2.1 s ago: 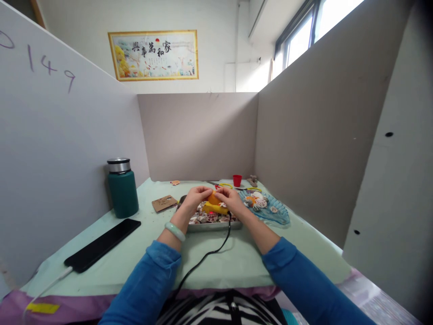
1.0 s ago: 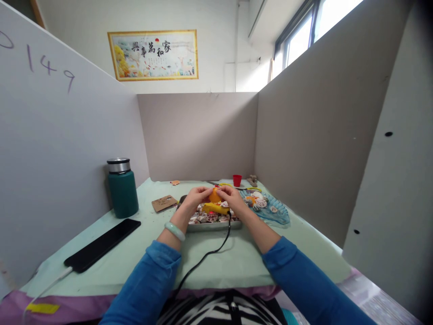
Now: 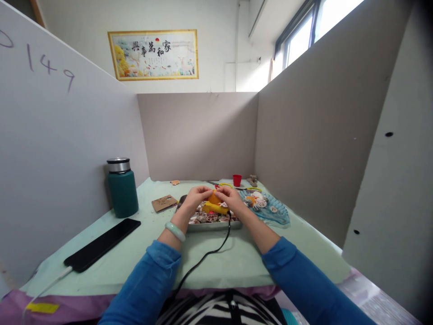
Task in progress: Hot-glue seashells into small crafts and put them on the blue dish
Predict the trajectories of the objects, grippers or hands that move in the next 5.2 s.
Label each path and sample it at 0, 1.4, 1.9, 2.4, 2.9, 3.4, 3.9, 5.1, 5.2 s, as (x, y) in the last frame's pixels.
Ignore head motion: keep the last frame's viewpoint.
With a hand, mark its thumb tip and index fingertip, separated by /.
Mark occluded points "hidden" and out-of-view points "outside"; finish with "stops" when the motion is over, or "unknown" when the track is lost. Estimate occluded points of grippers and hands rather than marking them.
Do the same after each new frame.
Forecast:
right hand: (215, 193)/(217, 195) (212, 199)/(209, 190) (216, 192)/(218, 195) (215, 194)/(216, 197) (216, 194)/(217, 196) (216, 194)/(217, 197) (218, 189)/(217, 192) stops

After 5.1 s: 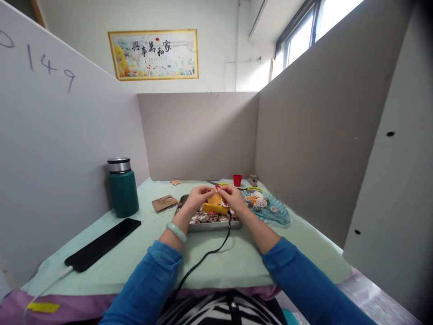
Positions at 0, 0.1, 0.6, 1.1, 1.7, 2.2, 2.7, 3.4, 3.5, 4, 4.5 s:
orange seashell craft: (215, 199) (215, 199) (215, 198) (215, 198) (214, 197) (214, 198) (215, 197) (211, 199) (210, 200) (203, 197) (202, 196)
yellow hot glue gun: (215, 209) (215, 209) (215, 209) (215, 209) (215, 209) (215, 209) (215, 209) (215, 209) (215, 209) (213, 206) (222, 186)
left hand: (217, 193)/(216, 192) (217, 192)/(215, 193) (216, 192)/(213, 189) (215, 192)/(212, 189) (213, 191)/(212, 191) (215, 190)/(211, 192) (217, 190)/(215, 190) (216, 192)/(213, 194) (215, 193)/(213, 195) (205, 188)/(204, 191) (204, 189)/(202, 190)
right hand: (219, 190)/(220, 192) (218, 191)/(219, 192) (219, 191)/(217, 191) (219, 191)/(218, 191) (220, 191)/(218, 192) (219, 191)/(218, 192) (221, 189)/(219, 189) (216, 192)/(216, 193) (216, 193)/(215, 194) (212, 213)/(218, 205) (217, 191)/(220, 194)

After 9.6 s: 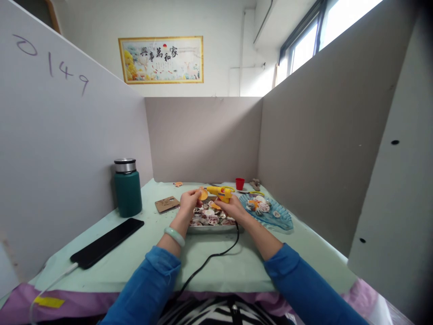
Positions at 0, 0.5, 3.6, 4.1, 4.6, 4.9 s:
orange seashell craft: (203, 194) (203, 194) (204, 195) (201, 192) (209, 198) (213, 201)
yellow hot glue gun: hidden hidden (223, 191) (216, 206) (216, 214) (216, 214)
left hand: (203, 192)/(204, 192) (203, 190)/(204, 192) (204, 191)/(205, 194) (201, 188)/(202, 191) (209, 192)/(210, 196) (214, 195)/(215, 200)

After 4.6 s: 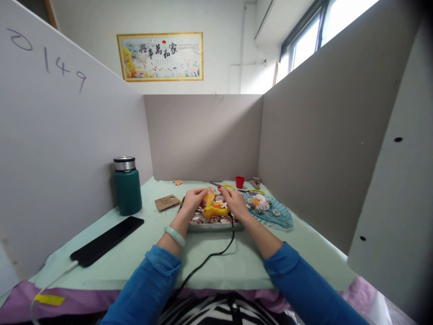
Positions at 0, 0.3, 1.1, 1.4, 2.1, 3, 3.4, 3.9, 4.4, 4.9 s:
right hand: (222, 189)/(221, 198) (220, 192)/(221, 198) (221, 193)/(224, 200) (221, 194)/(224, 200) (221, 191)/(222, 199) (217, 194)/(219, 197) (219, 193)/(220, 197) (217, 194)/(219, 198) (218, 198)/(221, 203) (215, 198)/(220, 205)

